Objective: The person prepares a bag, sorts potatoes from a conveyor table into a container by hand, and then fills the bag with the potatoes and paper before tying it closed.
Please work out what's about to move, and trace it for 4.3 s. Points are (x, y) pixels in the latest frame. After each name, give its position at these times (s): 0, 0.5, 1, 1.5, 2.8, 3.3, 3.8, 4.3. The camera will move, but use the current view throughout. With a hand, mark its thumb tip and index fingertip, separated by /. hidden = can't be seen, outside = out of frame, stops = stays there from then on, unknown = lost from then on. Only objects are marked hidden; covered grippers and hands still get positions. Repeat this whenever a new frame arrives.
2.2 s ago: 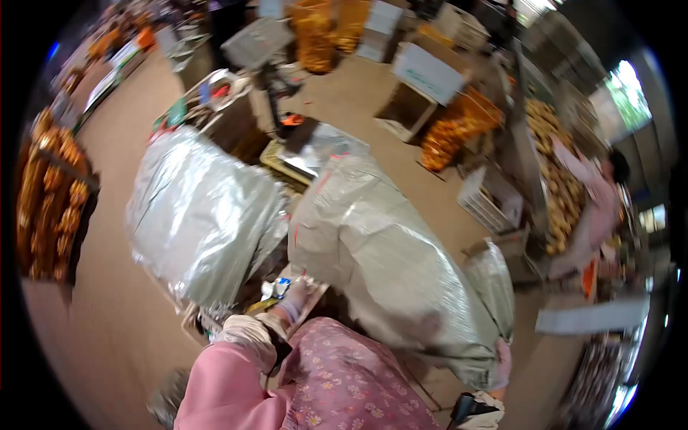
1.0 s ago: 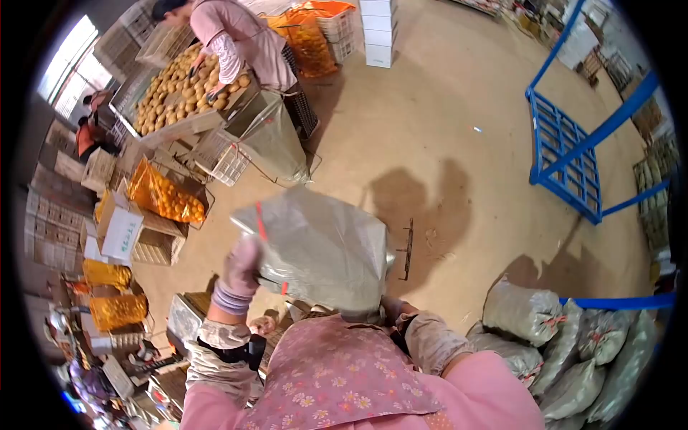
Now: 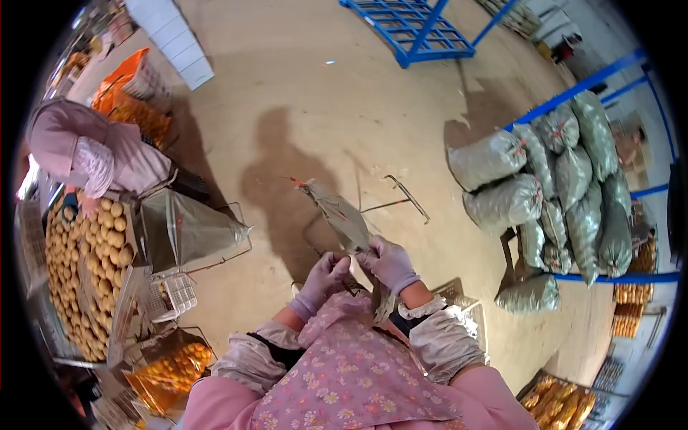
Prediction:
grey-green woven sack: (344, 224) (367, 226) (381, 215) (410, 218) (366, 252) (366, 257) (371, 250) (370, 248)
left hand: (348, 259)/(350, 260) (340, 266)/(333, 249) (360, 205)/(358, 207) (395, 193)/(393, 186) (330, 250)/(323, 247) (325, 256)/(320, 264) (336, 249)/(330, 257) (334, 251)/(329, 256)
right hand: (356, 256)/(368, 251) (399, 231)/(404, 228) (416, 270)/(414, 263) (433, 248)/(434, 242) (365, 299)/(362, 302) (365, 297)/(360, 297) stops

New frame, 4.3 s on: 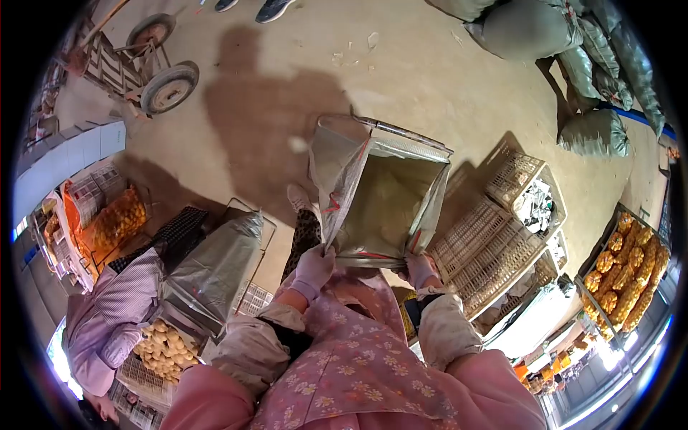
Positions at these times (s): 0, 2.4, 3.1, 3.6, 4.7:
grey-green woven sack: (378, 196) (196, 185) (180, 176) (145, 156) (134, 180)
metal wire sack stand: (387, 196) (182, 180) (165, 177) (137, 157) (127, 169)
left hand: (330, 248)/(330, 251) (235, 305)/(235, 302) (253, 343)/(256, 338) (235, 349)/(240, 344) (257, 357)/(262, 350)
right hand: (403, 249)/(399, 254) (192, 114)/(203, 103) (145, 127)/(153, 118) (149, 113)/(154, 108) (206, 161)/(206, 156)

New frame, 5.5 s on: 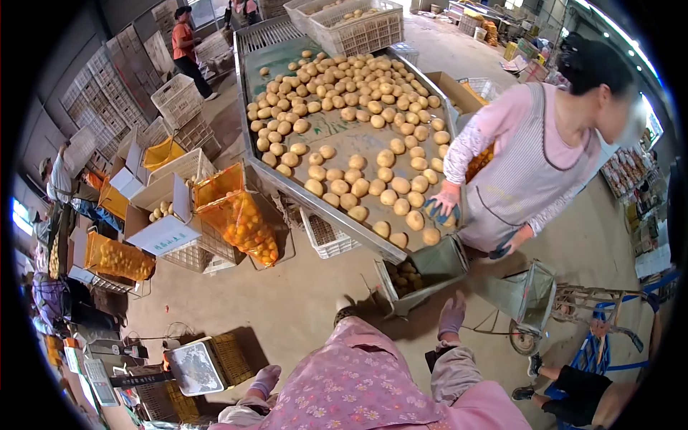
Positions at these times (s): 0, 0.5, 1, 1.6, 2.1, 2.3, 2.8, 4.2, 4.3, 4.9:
left hand: (280, 370)/(279, 369) (237, 270)/(238, 271) (249, 190)/(250, 189) (307, 155)/(305, 149) (283, 110)/(283, 106) (307, 121)/(306, 117) (282, 117)/(300, 122) (226, 158)/(228, 163) (240, 152)/(238, 152) (284, 80)/(281, 77)
right hand: (450, 299)/(455, 293) (317, 154)/(320, 143) (343, 163)/(350, 156) (319, 125)/(327, 120) (294, 117)/(295, 117) (316, 121)/(320, 117) (314, 80)/(317, 79) (313, 127)/(312, 121) (300, 133)/(297, 126) (290, 72)/(291, 71)

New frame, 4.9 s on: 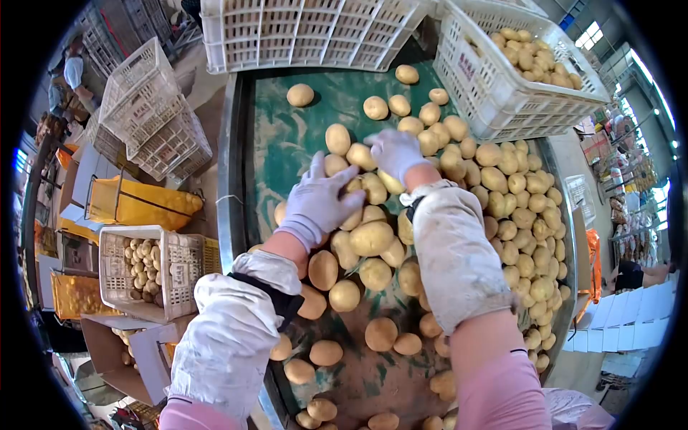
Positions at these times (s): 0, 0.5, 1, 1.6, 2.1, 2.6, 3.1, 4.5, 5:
left hand: (360, 196)/(352, 167) (393, 328)/(399, 314) (506, 192)/(512, 172) (504, 280)/(517, 260) outside outside outside outside outside/(210, 420)
right hand: (375, 143)/(374, 130) (459, 339)/(462, 317) (547, 202)/(551, 184) (529, 287)/(526, 270) outside/(479, 428) outside (415, 330)/(417, 307) (419, 355)/(436, 323) outside

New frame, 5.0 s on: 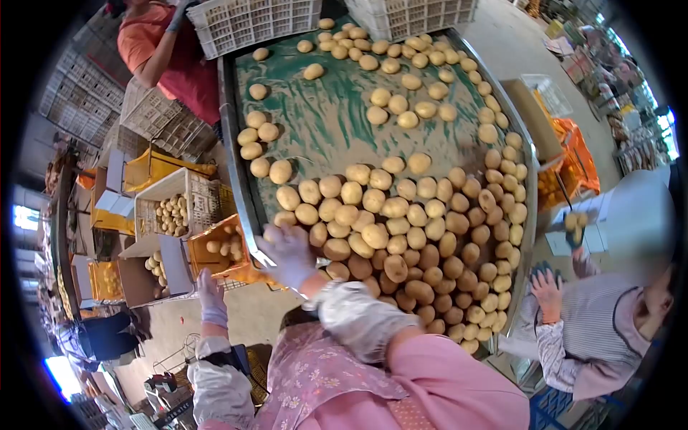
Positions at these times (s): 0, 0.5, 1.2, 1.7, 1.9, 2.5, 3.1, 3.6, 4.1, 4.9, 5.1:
oval potato: hidden hidden hidden (309, 300) (343, 303) (358, 302) (338, 327) (311, 335) (298, 330) (257, 343) (191, 316)
large blemished potato: hidden hidden hidden hidden (461, 231) (384, 268) (356, 295) (327, 299) (301, 292) (244, 318) (170, 295)
left hand: (205, 274)/(206, 271) (332, 297)/(335, 277) (337, 290)/(347, 288) (315, 301)/(315, 286) (347, 281)/(358, 277) (359, 267)/(373, 257) (341, 295)/(357, 282) (305, 303)/(326, 280) (278, 297)/(303, 289) (231, 322)/(243, 313) (159, 302)/(171, 290)
right hand: (268, 263)/(267, 237) (417, 327)/(424, 313) (345, 302)/(349, 283) (469, 209)/(476, 195) (449, 232)/(464, 219) (367, 276)/(390, 252) (344, 309)/(362, 294) (317, 314)/(342, 288) (292, 311)/(303, 277) (340, 306)/(338, 298) (345, 308)/(343, 301)

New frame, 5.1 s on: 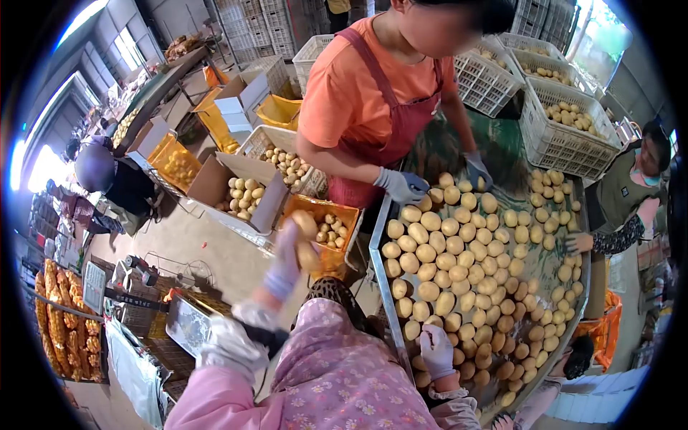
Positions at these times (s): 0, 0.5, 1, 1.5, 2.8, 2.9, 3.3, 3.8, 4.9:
oval potato: (307, 256) (328, 256) hidden hidden hidden hidden hidden hidden hidden
round potato: hidden hidden hidden hidden hidden (465, 317) (461, 304) (415, 318) (336, 304)
round potato: hidden hidden hidden hidden hidden (520, 287) (476, 291) (428, 300) (346, 282)
pair of yellow potatoes: hidden hidden hidden hidden hidden hidden hidden (525, 236) (427, 332)
left hand: (289, 221)/(306, 222) (327, 232)/(331, 235) (376, 258)/(376, 247) (429, 317)/(441, 296) (470, 335)/(479, 326) (467, 326)/(472, 316) (475, 284)/(473, 292) (426, 293)/(429, 305) (337, 278)/(352, 286)
right hand: (423, 334)/(425, 328) (429, 347)/(431, 342) (438, 373)/(446, 362) (459, 378)/(463, 371) (516, 280)/(524, 271) (514, 290)/(525, 280) (497, 276)/(500, 271) (521, 233)/(527, 234) (424, 332)/(429, 319)

